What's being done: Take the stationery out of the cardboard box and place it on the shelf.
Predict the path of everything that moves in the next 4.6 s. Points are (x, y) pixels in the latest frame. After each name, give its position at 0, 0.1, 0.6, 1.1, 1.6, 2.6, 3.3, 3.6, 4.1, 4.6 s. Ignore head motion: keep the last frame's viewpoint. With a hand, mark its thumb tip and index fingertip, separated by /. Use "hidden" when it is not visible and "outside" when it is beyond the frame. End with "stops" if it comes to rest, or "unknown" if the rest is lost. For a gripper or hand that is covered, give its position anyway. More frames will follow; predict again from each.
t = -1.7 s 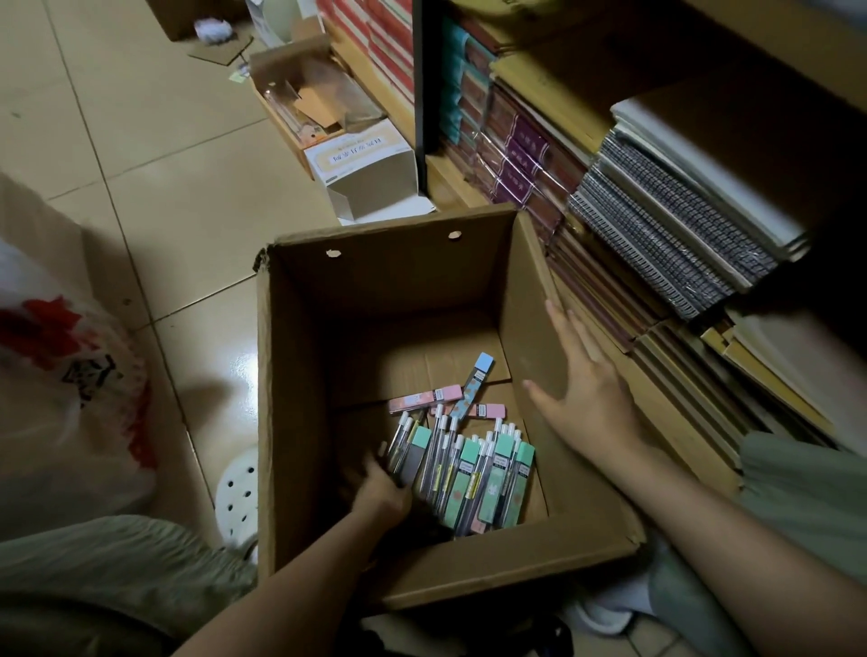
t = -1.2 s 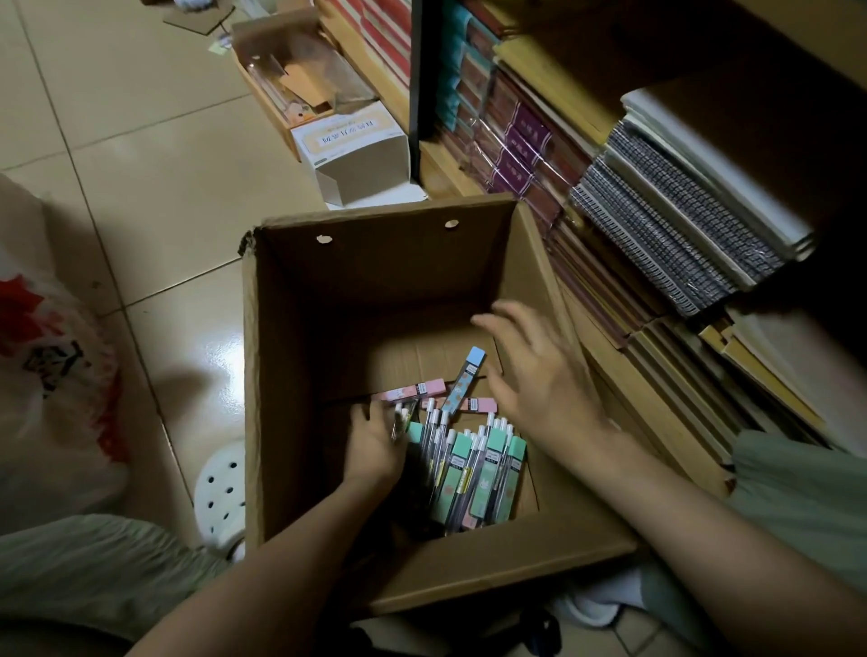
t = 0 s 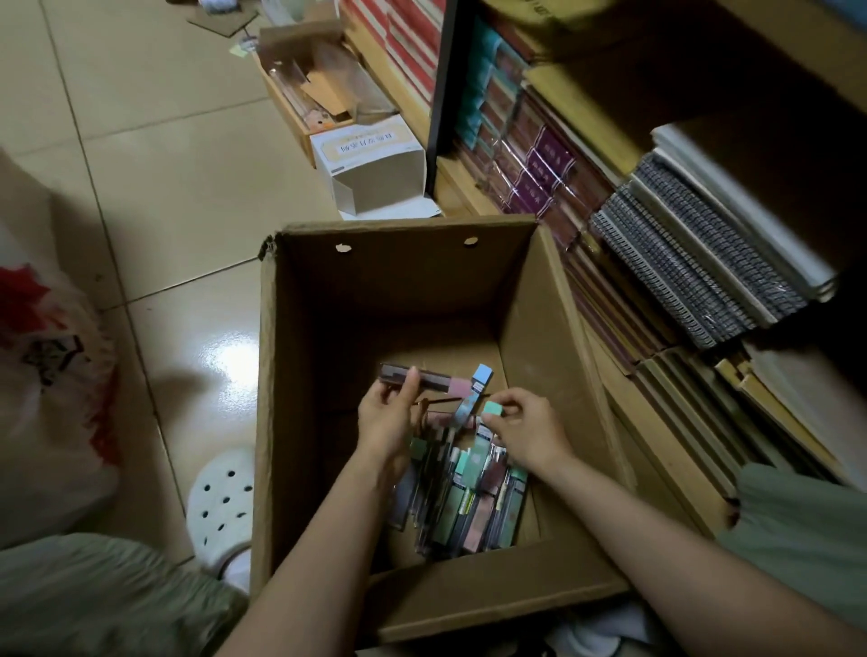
pink pencil lead case: (424, 379) (422, 377) (444, 374) (444, 372) (403, 379) (640, 193) outside outside outside outside
green pencil lead case: (478, 444) (477, 434) (474, 418) (458, 381) (415, 380) (686, 221) outside outside outside outside
blue pencil lead case: (471, 396) (471, 396) (471, 396) (471, 396) (467, 397) (802, 215) hidden outside outside outside
left hand: (416, 375)/(418, 376) (416, 372)/(418, 370) (435, 369)/(448, 372) (444, 387)/(444, 374) (406, 377)/(412, 376) (688, 239)/(691, 213) outside outside outside outside
right hand: (481, 415)/(484, 404) (483, 402)/(487, 392) (485, 381)/(486, 367) (466, 348)/(462, 337) (466, 397)/(497, 389) (759, 226)/outside unknown

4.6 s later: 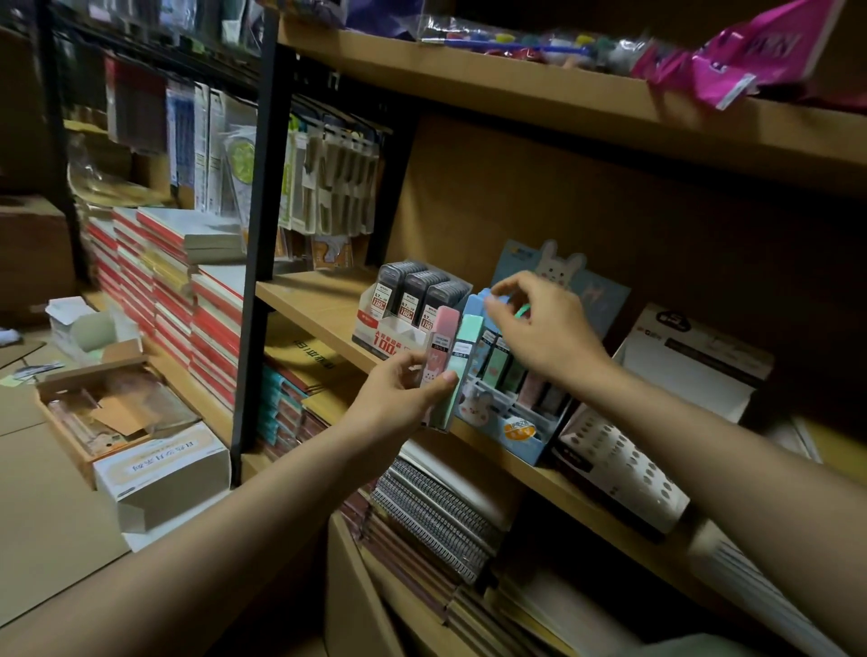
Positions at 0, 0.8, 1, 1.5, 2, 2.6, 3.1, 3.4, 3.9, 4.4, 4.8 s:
pink pencil lead case: (436, 355) (434, 374) (439, 375) (463, 380) (580, 343) (560, 376) (561, 378) (563, 371) stops
green pencil lead case: (457, 368) (522, 353) stops
left hand: (449, 374)/(450, 359) (439, 379)/(449, 369) (443, 380)/(451, 371) (472, 386)/(475, 375) (519, 447)/(520, 385) (507, 471)/(520, 410) (482, 472)/(502, 414) (339, 647)/(342, 630) outside outside outside
right hand: (485, 291)/(491, 296) (522, 329)/(539, 311) (517, 333)/(535, 318) (537, 307)/(542, 291) (596, 322)/(612, 295) (571, 364)/(583, 347) (565, 361)/(579, 339) (364, 625)/(369, 615) outside outside outside

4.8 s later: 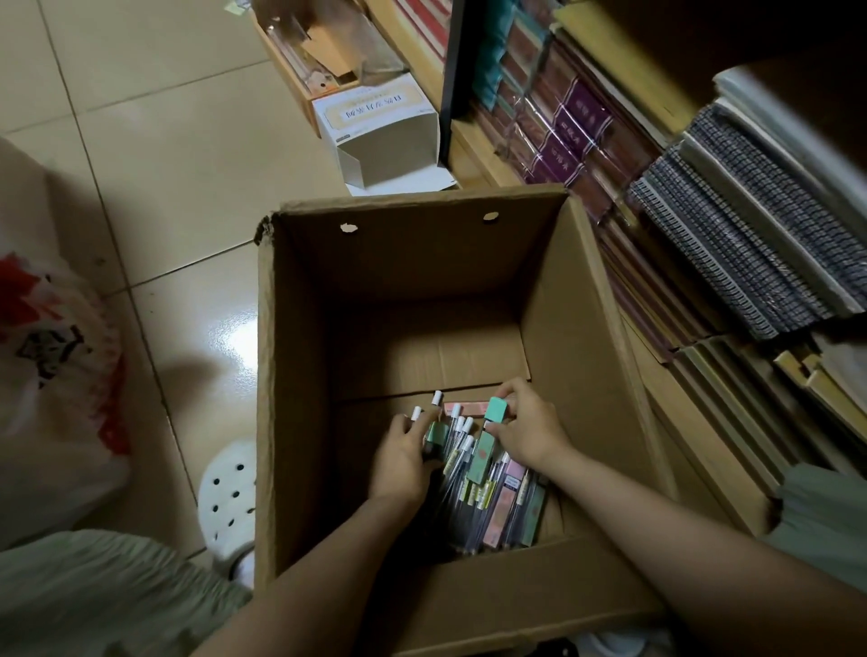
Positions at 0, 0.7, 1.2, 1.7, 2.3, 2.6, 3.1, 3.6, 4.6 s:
green pencil lead case: (432, 450) (443, 423) (429, 399) (412, 408) (439, 362) (536, 248) outside outside outside
green pencil lead case: (485, 440) (498, 432) (488, 397) (422, 384) (461, 348) (595, 236) hidden hidden outside
pink pencil lead case: (474, 409) (474, 409) (474, 409) (482, 409) (506, 385) (740, 294) hidden hidden hidden
left hand: (434, 458)/(436, 406) (453, 407)/(450, 397) (447, 377)/(463, 381) (421, 386)/(435, 389) (459, 363)/(465, 366) (609, 252)/(597, 255) unknown
right hand: (488, 424)/(497, 401) (501, 410)/(510, 388) (490, 374)/(485, 350) (488, 417)/(487, 384) (529, 382)/(520, 365) (717, 276)/(709, 239) unknown

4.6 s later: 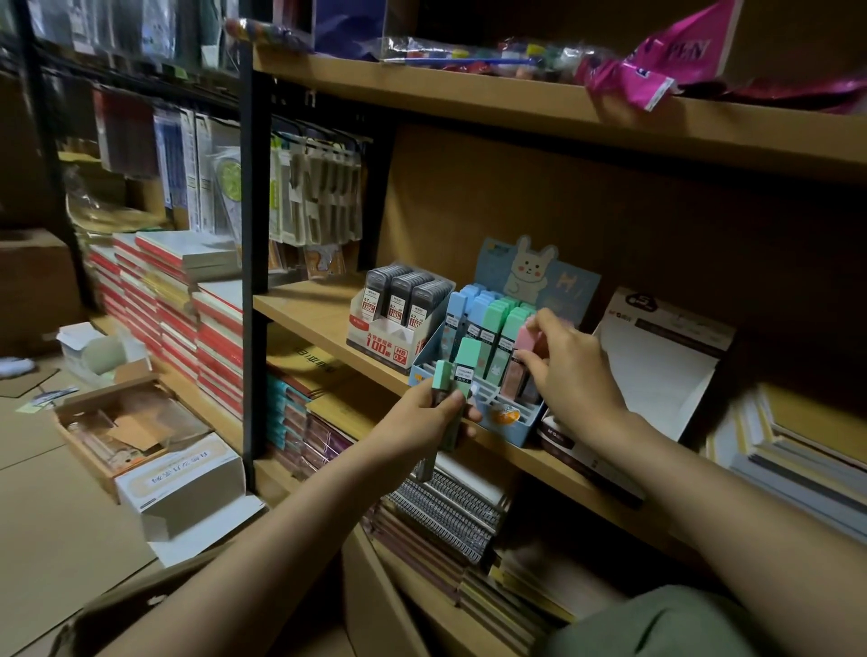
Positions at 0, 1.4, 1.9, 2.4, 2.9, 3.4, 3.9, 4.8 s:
green pencil lead case: (435, 405) (478, 343) stops
green pencil lead case: (461, 378) (422, 369) (452, 357) (505, 339) (498, 350) (497, 354) stops
left hand: (461, 393)/(473, 397) (441, 377)/(438, 359) (466, 366)/(472, 336) (480, 427)/(481, 374) (475, 439)/(479, 374) (473, 439)/(479, 374) (471, 441)/(480, 374) outside
right hand: (518, 349)/(526, 330) (473, 334)/(481, 302) (465, 321)/(470, 292) (514, 306)/(517, 292) (502, 316)/(505, 304) (501, 321)/(510, 317) (479, 291)/(479, 298) outside

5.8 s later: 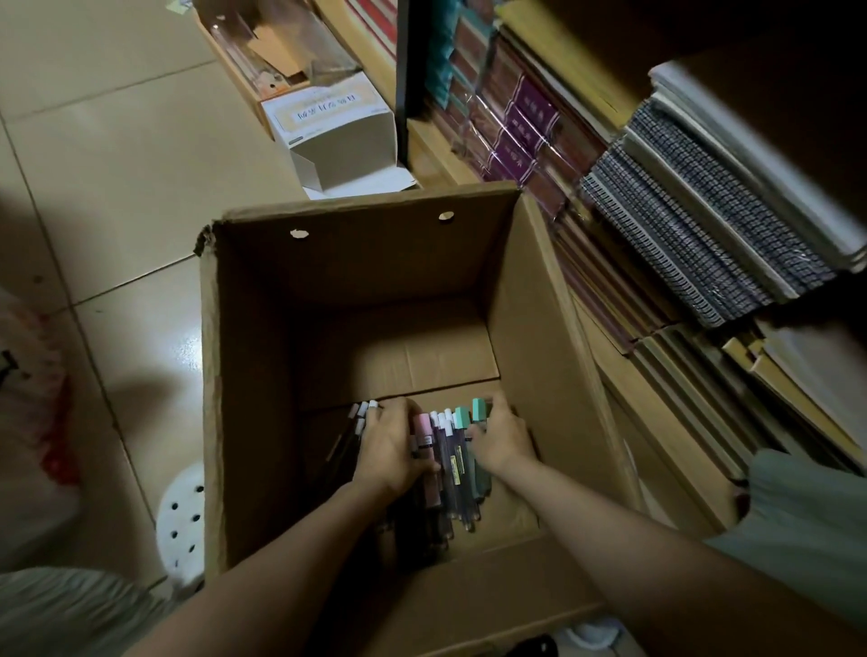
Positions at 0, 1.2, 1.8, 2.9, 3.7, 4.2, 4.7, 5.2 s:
green pencil lead case: (481, 444) (488, 357) outside outside outside outside stops
green pencil lead case: (465, 451) (477, 340) outside outside hidden hidden hidden hidden
pink pencil lead case: (427, 459) (422, 328) outside outside outside outside outside hidden
left hand: (438, 463)/(421, 412) (467, 328)/(458, 325) outside outside unknown
right hand: (474, 426)/(483, 394) (472, 335)/(488, 315) unknown

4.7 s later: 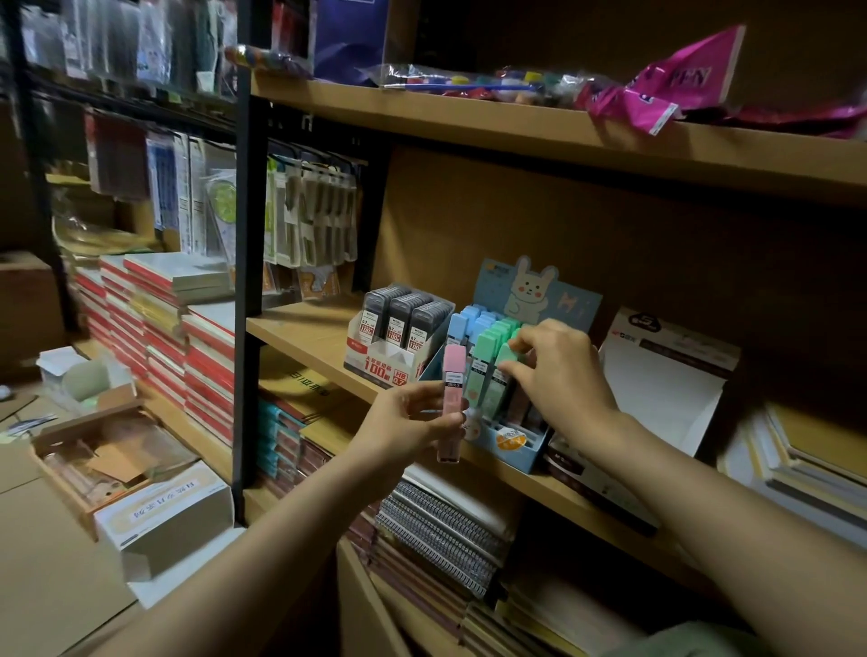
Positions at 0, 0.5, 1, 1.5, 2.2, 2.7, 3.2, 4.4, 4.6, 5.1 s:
pink pencil lead case: (451, 402) (498, 407) (569, 382) (549, 376) (543, 393) (543, 391) (543, 391) (543, 391) (543, 391) hidden
left hand: (459, 420)/(463, 392) (504, 424)/(515, 399) (498, 476)/(494, 406) (495, 481)/(506, 413) (494, 479)/(509, 419) (511, 391)/(492, 331) (496, 342)/(482, 313) (476, 457)/(477, 431) outside/(346, 642) outside
right hand: (500, 360)/(512, 343) (504, 386)/(509, 353) (570, 357)/(575, 331) (553, 354)/(562, 334) (546, 380)/(555, 348) (543, 382)/(552, 332) (521, 356)/(518, 323) (528, 449)/(517, 429) outside/(389, 650) outside

